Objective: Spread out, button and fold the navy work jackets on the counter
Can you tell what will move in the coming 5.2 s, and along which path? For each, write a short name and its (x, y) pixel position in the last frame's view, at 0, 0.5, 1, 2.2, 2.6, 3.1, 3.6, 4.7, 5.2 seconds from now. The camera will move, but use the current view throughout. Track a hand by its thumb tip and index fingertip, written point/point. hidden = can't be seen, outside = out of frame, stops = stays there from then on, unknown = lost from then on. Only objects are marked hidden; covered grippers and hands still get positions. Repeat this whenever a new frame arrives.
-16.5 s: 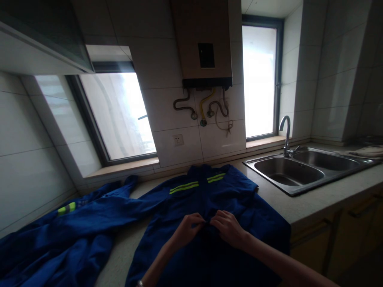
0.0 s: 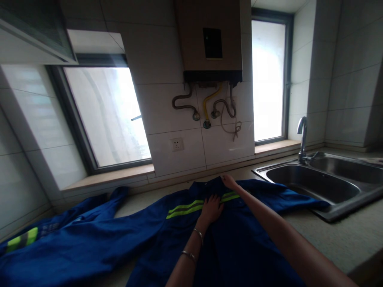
left hand: (224, 204)/(222, 198) (224, 204)/(223, 197) (193, 186)/(193, 178) (203, 200)/(197, 192) (202, 201)/(197, 193) (202, 201)/(197, 195) (202, 202)/(197, 195) (220, 188)/(217, 197) (210, 181)/(212, 182)
right hand: (222, 179)/(221, 180) (219, 175)/(218, 177) (223, 181)/(217, 179) (228, 183)/(224, 180) (234, 182)/(234, 182) (228, 177)/(231, 179) (227, 173)/(225, 174) (230, 191)/(224, 190) (227, 181)/(224, 180)

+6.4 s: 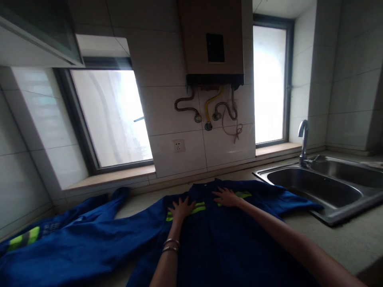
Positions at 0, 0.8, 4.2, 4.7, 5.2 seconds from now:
navy work jacket with reflective stripes: (215, 235) (213, 236) hidden hidden (222, 257)
right hand: (215, 201)/(213, 192) (216, 194)/(217, 197) (353, 219)/(345, 217) (358, 221)/(348, 218) (296, 205)/(285, 197)

